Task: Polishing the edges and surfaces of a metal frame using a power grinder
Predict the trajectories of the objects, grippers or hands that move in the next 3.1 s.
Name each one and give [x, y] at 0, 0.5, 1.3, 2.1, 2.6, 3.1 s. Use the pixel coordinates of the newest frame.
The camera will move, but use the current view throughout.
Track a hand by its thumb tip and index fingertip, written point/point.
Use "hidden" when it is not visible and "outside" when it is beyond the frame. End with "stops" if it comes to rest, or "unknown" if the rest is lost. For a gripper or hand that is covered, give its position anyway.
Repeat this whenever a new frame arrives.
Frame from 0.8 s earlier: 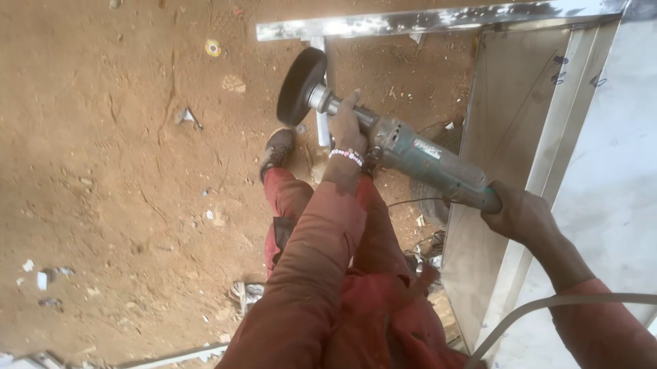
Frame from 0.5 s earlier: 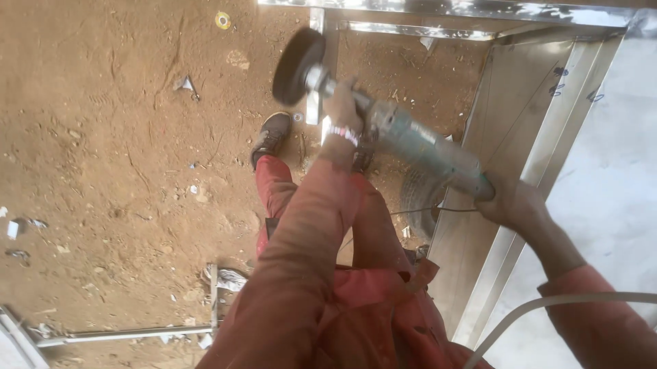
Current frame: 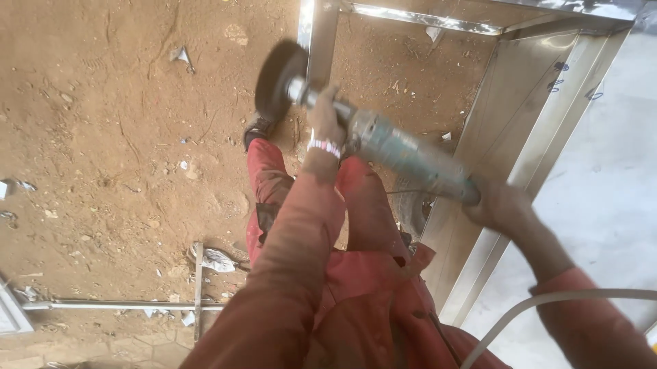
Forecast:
teal power grinder with black wheel: [378, 137] [386, 98] [444, 115] [471, 110] [272, 90] [217, 89]
left hand: [340, 86]/[338, 94] [367, 36]/[352, 45] [481, 44]/[454, 45] [531, 47]/[500, 46] outside/[242, 11] outside
right hand: [469, 203]/[474, 190] [445, 199]/[456, 182] [413, 232]/[429, 219] [429, 229]/[436, 220] [332, 202]/[337, 189] [341, 261]/[361, 235]

